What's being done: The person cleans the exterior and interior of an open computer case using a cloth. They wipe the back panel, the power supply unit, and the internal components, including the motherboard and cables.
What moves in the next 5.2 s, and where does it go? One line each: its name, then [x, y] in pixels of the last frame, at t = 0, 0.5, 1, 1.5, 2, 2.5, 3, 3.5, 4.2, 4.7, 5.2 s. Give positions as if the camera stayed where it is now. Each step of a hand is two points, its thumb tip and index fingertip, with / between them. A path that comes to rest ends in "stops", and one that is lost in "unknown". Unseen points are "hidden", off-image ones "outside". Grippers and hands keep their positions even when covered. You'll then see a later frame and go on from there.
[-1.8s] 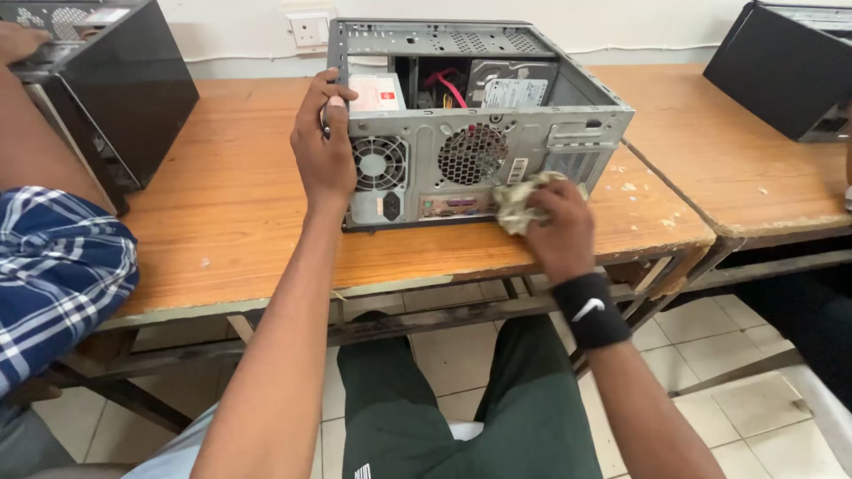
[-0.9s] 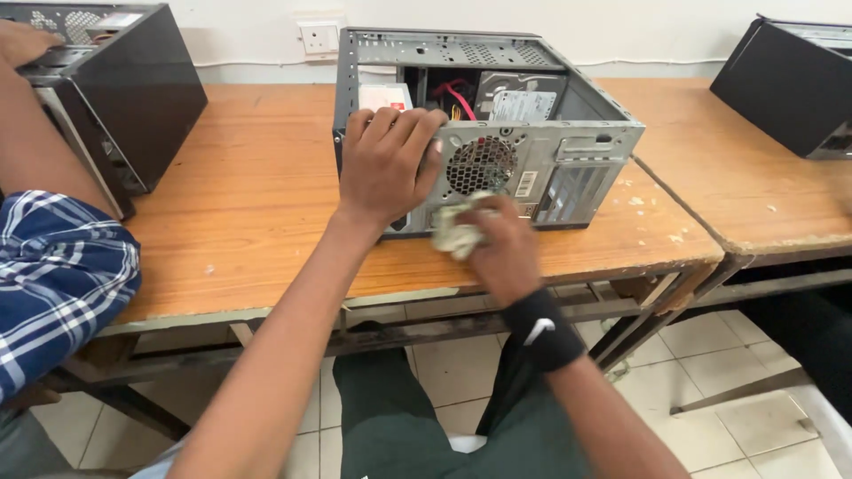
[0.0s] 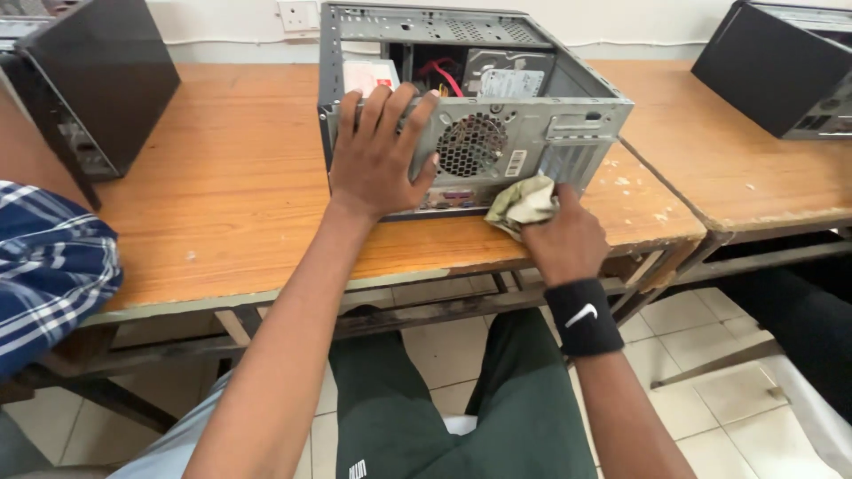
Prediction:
pale green cloth: [523, 205] [407, 221] [596, 201] [410, 229] [616, 168] [554, 186] [530, 208] [523, 200] [516, 190] [507, 216] [526, 188]
left hand: [429, 152]/[428, 95] [436, 147]/[430, 91] [417, 130]/[415, 90] [420, 128]/[421, 89] [410, 124]/[410, 89] [412, 127]/[413, 90] [411, 131]/[410, 93] stops
right hand: [527, 210]/[553, 185] [402, 219]/[421, 185] [589, 211]/[615, 208] [416, 241]/[423, 210] [630, 161]/[658, 165] [581, 186]/[578, 158] [553, 226]/[551, 198] [538, 214]/[540, 187] [526, 210]/[541, 157] [526, 230]/[523, 201] [535, 201]/[557, 148]

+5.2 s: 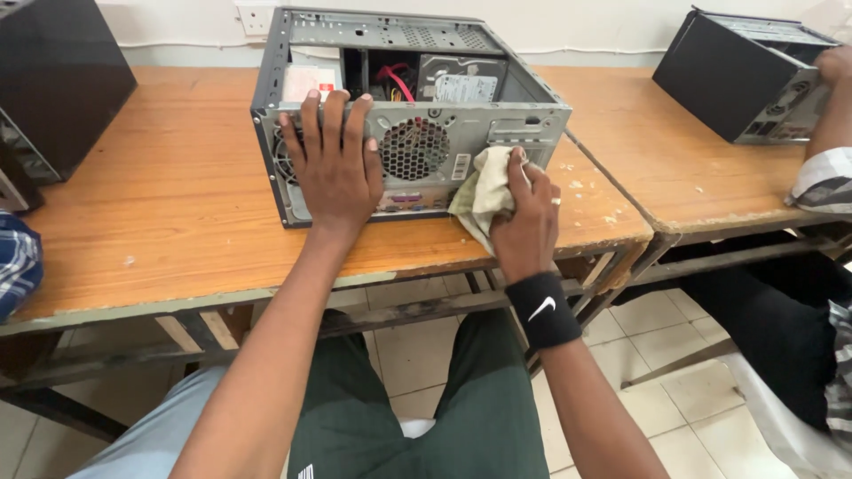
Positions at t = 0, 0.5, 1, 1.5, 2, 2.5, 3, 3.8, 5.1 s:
pale green cloth: [485, 190] [471, 217] [496, 193] [493, 215] [510, 205] [616, 189] [537, 183] [569, 202] [448, 203]
right hand: [495, 203]/[513, 150] [491, 239]/[493, 201] [505, 194]/[525, 172] [503, 219]/[513, 202] [518, 200]/[522, 197] [615, 176]/[639, 166] [532, 171]/[542, 159] [578, 190]/[594, 164] [439, 231]/[451, 188]

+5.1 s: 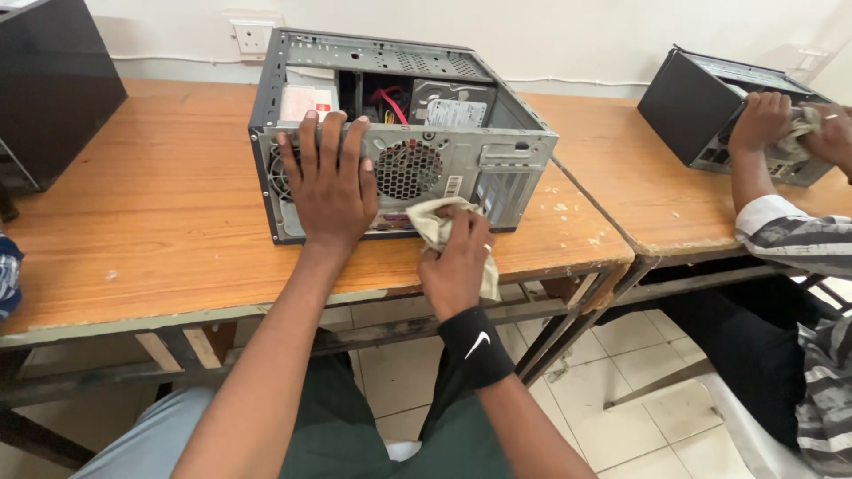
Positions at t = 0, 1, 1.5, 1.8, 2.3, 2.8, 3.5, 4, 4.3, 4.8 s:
pale green cloth: [443, 226] [403, 219] [433, 138] [511, 133] [364, 143] [318, 208] [489, 227] [315, 231] [389, 194] [278, 183]
open grey computer case with red cable: [399, 140] [386, 132] [379, 138] [374, 139] [383, 139] [381, 140] [370, 140] [408, 139] [394, 134] [407, 135]
left hand: [365, 159]/[359, 120] [285, 104]/[285, 111] [289, 110]/[289, 119] [293, 112]/[292, 122] [287, 116]/[285, 128] [284, 117]/[280, 121] [264, 129]/[276, 121] [203, 142]/[260, 126] [208, 138]/[254, 138] [225, 141]/[266, 144]
right hand: [434, 252]/[447, 212] [410, 243]/[408, 222] [462, 142]/[473, 127] [521, 137]/[536, 141] [367, 170]/[384, 152] [298, 223]/[308, 197] [474, 247]/[502, 245] [312, 250]/[321, 240] [404, 180]/[407, 174] [288, 196]/[276, 154]

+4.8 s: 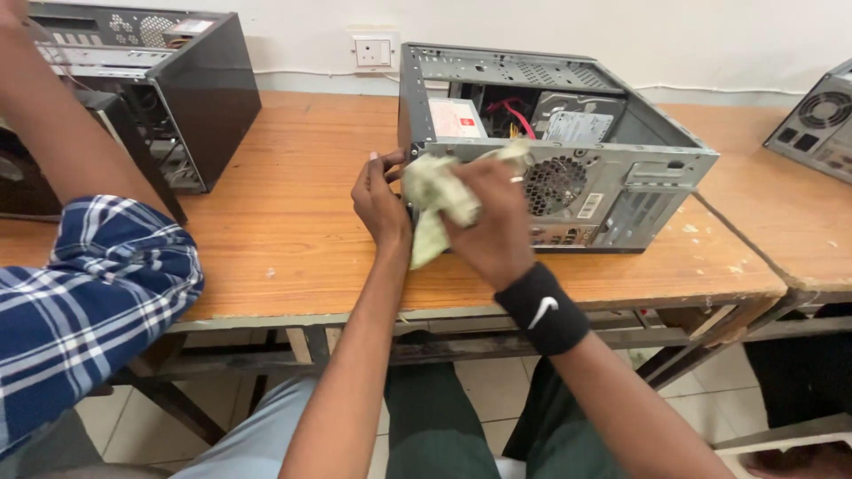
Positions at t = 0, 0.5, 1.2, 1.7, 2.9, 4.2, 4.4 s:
pale green cloth: [437, 197] [439, 231] [443, 198] [498, 170] [599, 145] outside [652, 19]
open grey computer case with red cable: [546, 150] [536, 158] [527, 153] [531, 150] [552, 140] outside outside
left hand: [372, 154]/[403, 156] [380, 158]/[398, 161] [373, 159]/[389, 153] [376, 154]/[391, 151] [492, 121]/[488, 134] outside outside
right hand: [441, 209]/[442, 170] [446, 247]/[431, 214] [446, 222]/[432, 174] [494, 150]/[498, 130] [613, 127]/[609, 146] [681, 2]/outside [649, 31]/outside

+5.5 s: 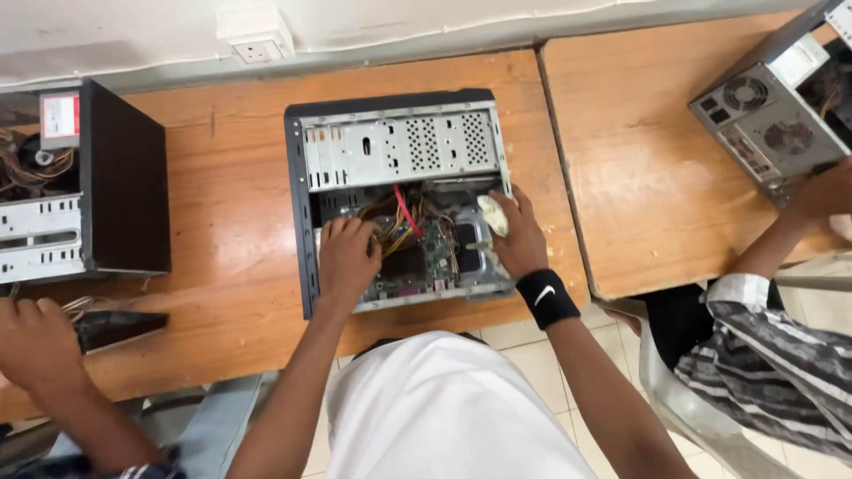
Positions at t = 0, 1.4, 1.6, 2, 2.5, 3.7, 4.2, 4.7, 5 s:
pale green cloth: [491, 217] [435, 279] [434, 279] [432, 279] [429, 277] [429, 268] [442, 282] [429, 264] [444, 267]
open grey computer case with red cable: [402, 202] [421, 242] stops
bundle of red and yellow cables: [401, 220] [414, 247] [415, 250] [415, 252] [417, 250] [417, 243] [417, 245] [413, 239] [419, 248]
left hand: [375, 240]/[375, 230] [408, 248]/[398, 243] [406, 254]/[407, 239] [408, 252]/[414, 236] [413, 250]/[418, 236] [416, 242]/[405, 239] [422, 244]/[416, 248] [420, 244]/[412, 251] [422, 257]/[410, 261]
right hand: [491, 227]/[493, 192] [439, 275]/[446, 251] [440, 274]/[444, 250] [437, 274]/[440, 249] [434, 276]/[438, 246] [430, 267]/[438, 243] [446, 268]/[465, 267] [431, 265]/[438, 239] [455, 258]/[459, 245]

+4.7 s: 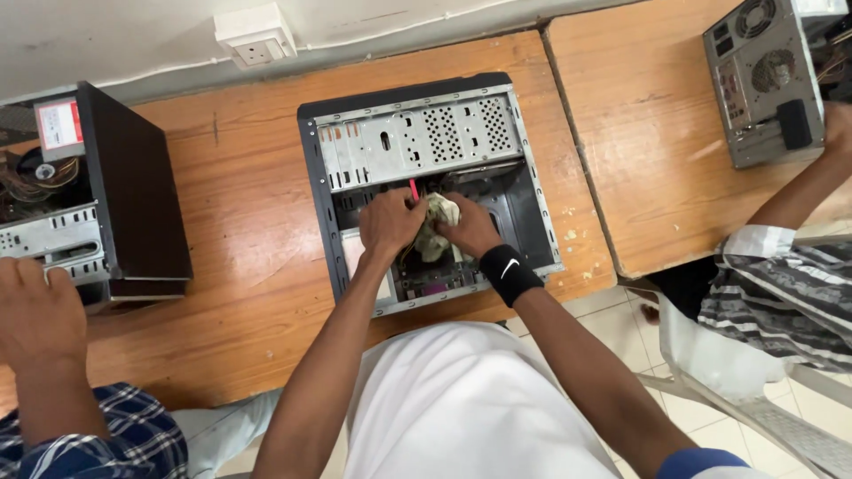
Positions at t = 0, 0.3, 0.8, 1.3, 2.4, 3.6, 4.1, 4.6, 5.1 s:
pale green cloth: [434, 225] [448, 228] [463, 259] [454, 234] [448, 233] [429, 246] [441, 223] [436, 222] [442, 234]
bundle of red and yellow cables: [417, 200] [423, 208] [416, 214] [413, 210] [401, 208] [403, 210] [406, 211] stops
left hand: [424, 203]/[416, 212] [428, 216]/[416, 223] [422, 236]/[413, 242] [416, 245]/[426, 223] [428, 239]/[428, 205] [398, 221]/[393, 193] [411, 230]/[403, 217] [423, 258]/[430, 246] [437, 256]/[432, 253]
right hand: [437, 225]/[442, 199] [458, 218]/[461, 204] [459, 240]/[468, 235] [461, 211]/[450, 199] [454, 220]/[452, 199] [433, 238]/[431, 215] [446, 211]/[445, 197] [430, 228]/[438, 231] [432, 224]/[432, 222]

